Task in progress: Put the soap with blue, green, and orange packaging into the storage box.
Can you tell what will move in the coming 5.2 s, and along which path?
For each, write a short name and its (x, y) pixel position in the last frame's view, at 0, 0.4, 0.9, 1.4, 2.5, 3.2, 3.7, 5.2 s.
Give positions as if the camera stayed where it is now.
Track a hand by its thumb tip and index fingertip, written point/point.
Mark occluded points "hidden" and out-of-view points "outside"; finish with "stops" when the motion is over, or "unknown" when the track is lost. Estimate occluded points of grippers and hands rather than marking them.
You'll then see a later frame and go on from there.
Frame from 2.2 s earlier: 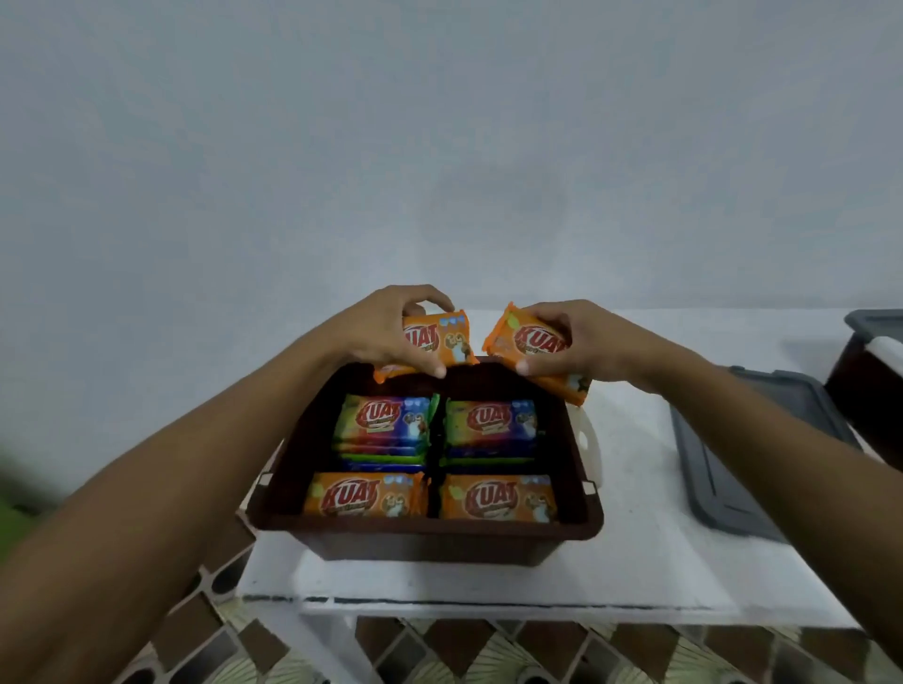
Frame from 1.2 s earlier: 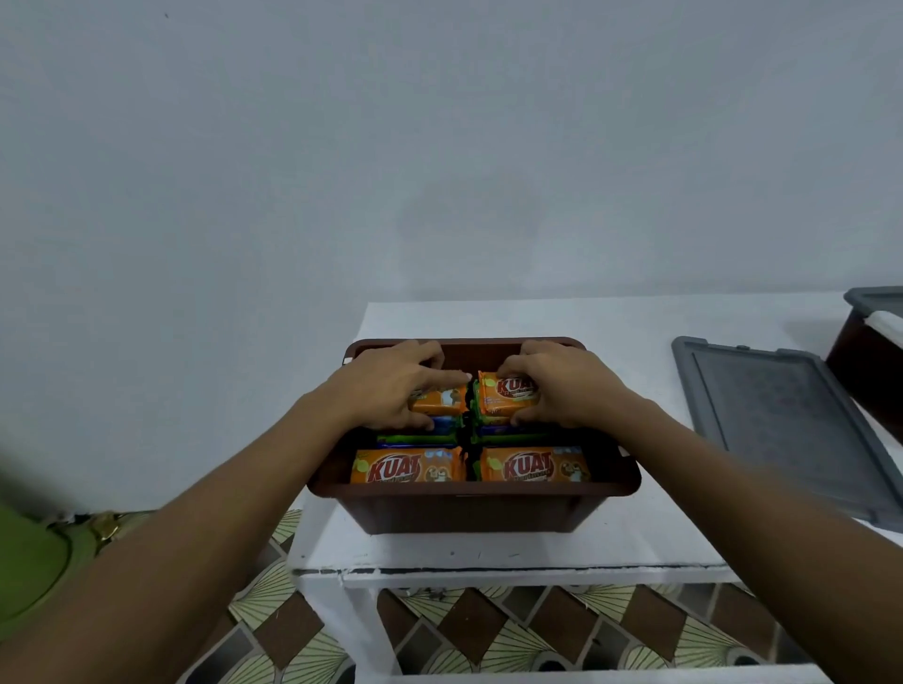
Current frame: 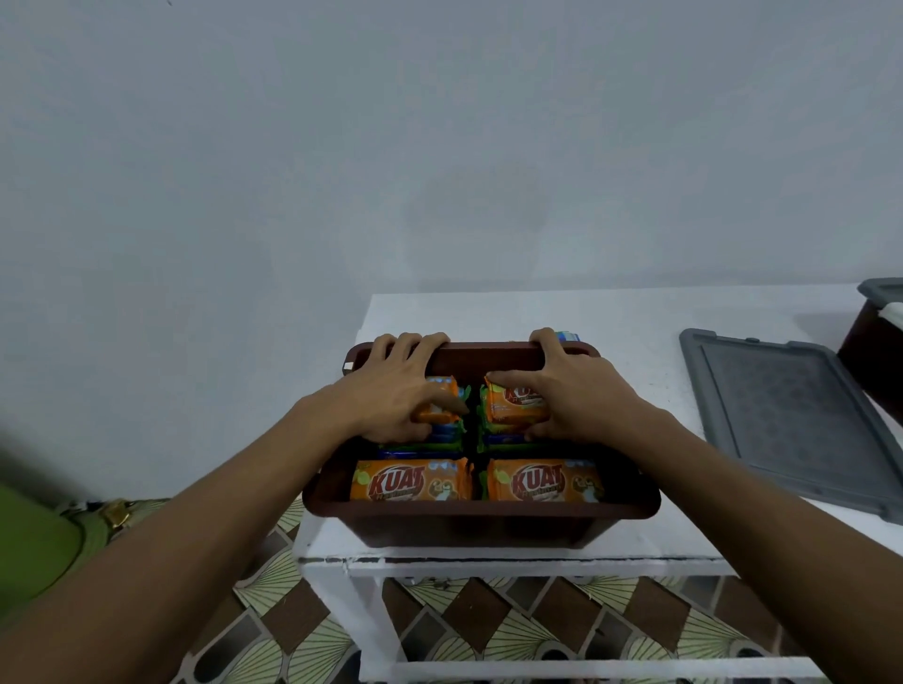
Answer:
orange soap packet: (420, 399) (418, 401) (471, 365) stops
orange soap packet: hidden hidden (523, 342) (518, 360) (484, 276) (422, 443) (461, 430) (461, 430)
blue, green and orange soap packet: (567, 337) (567, 337) (567, 337) (573, 340) (594, 267) (542, 404) (599, 428) (599, 428)
left hand: (434, 426)/(469, 395) (454, 411)/(465, 363) (493, 315)/(494, 307) (538, 346)/(512, 321) (506, 253)/(506, 263) (450, 436)/(453, 424) (436, 444)/(449, 426) (483, 400)/(514, 380)
right hand: (522, 433)/(490, 366) (509, 409)/(503, 361) (594, 323)/(584, 319) (582, 338)/(565, 333) (597, 266)/(590, 268) (522, 392)/(515, 382) (518, 415)/(500, 415) (566, 403)/(529, 356)

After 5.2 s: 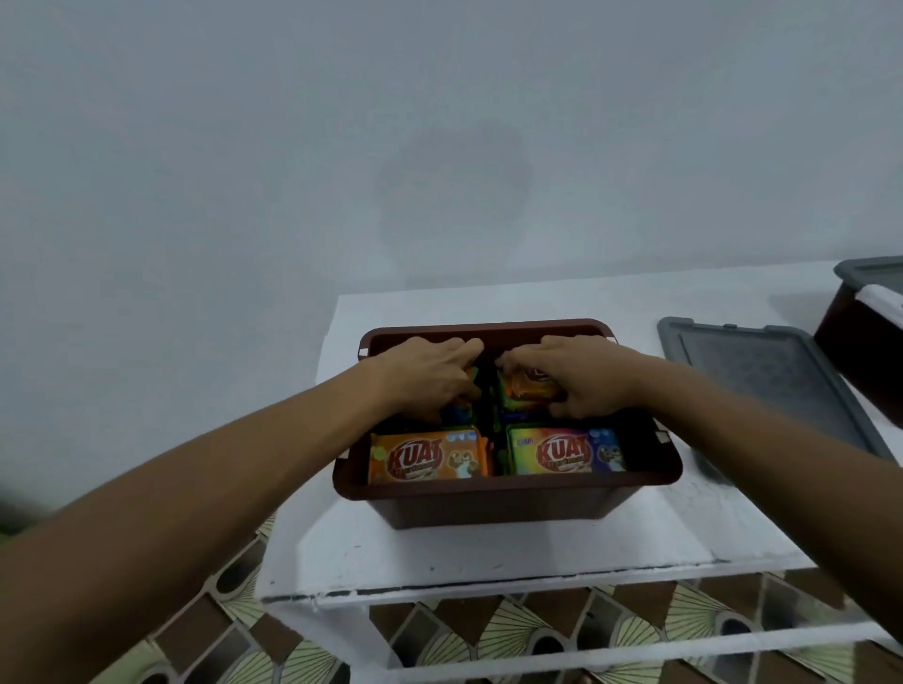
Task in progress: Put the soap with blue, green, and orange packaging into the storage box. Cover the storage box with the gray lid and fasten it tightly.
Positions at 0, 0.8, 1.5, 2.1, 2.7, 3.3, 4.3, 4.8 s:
gray plastic lid: (765, 391) (765, 391) (765, 391) (765, 391) (765, 391) (821, 449) (645, 364) (516, 370)
left hand: (455, 412)/(488, 387) (444, 390)/(457, 387) (467, 434)/(477, 441) (452, 419)/(455, 385) (449, 370)/(443, 346) (763, 377)/(754, 358) (588, 310)/(544, 308) (421, 384)/(370, 375)
right hand: (542, 411)/(501, 361) (519, 392)/(485, 396) (526, 440)/(489, 430) (556, 442)/(538, 409) (634, 371)/(599, 344) (830, 538)/(817, 532) (833, 410)/(842, 360) (636, 380)/(664, 347)

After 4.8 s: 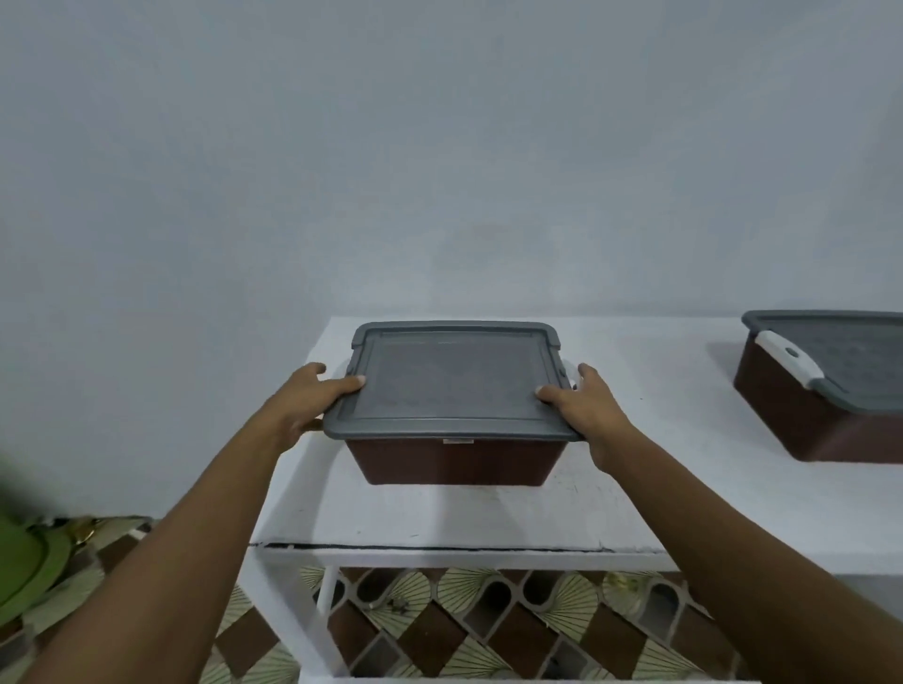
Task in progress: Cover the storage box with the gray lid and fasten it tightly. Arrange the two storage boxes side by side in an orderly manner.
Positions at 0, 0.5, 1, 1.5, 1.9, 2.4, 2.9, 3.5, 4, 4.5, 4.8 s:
gray plastic lid: (454, 379) (451, 379) (485, 375) (534, 319) (533, 289) (531, 285) (521, 285) stops
brown storage box: (454, 448) (454, 448) (485, 445) (531, 379) (530, 342) (530, 337) (519, 331) stops
brown storage box with patterned gray lid: (841, 381) (841, 381) (841, 381) (841, 381) (841, 381) (841, 381) (877, 388) (830, 389) (739, 358) (737, 345) (723, 325)
left hand: (365, 377)/(332, 371) (386, 377)/(360, 345) (395, 354)/(379, 344) (456, 303)/(460, 312) (460, 278)/(469, 287) (473, 268)/(472, 280) (627, 322)/(618, 309) (794, 350)/(757, 335) (727, 341)/(675, 317) (735, 332)/(670, 317) (728, 335)/(663, 294)
right hand: (536, 386)/(571, 366) (531, 377)/(559, 353) (590, 362)/(590, 355) (622, 320)/(614, 313) (611, 287)/(605, 280) (605, 287)/(603, 276) (748, 324)/(734, 311) outside (858, 378)/(832, 338) (832, 363)/(821, 316) (806, 339)/(796, 310)

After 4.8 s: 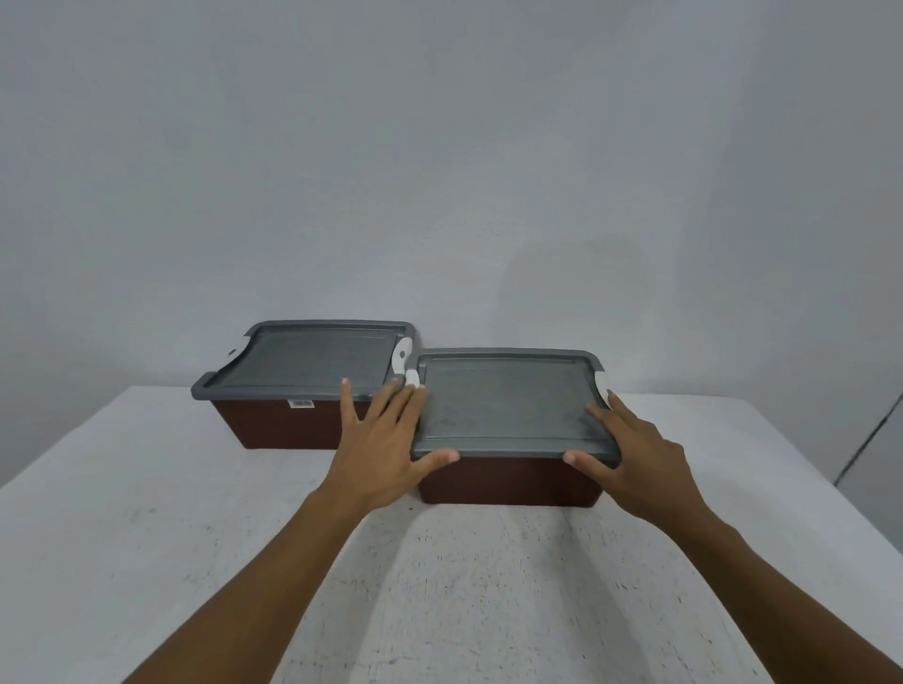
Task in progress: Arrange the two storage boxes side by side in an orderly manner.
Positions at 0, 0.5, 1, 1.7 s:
brown storage box with patterned gray lid: (509, 420) (494, 392) (490, 374) (486, 374)
left hand: (457, 448)/(421, 384) (423, 415)/(410, 396) (425, 389)/(415, 359) (378, 396)/(383, 362)
right hand: (568, 452)/(588, 405) (545, 418)/(562, 376) (537, 395)/(551, 370) (415, 405)/(420, 366)

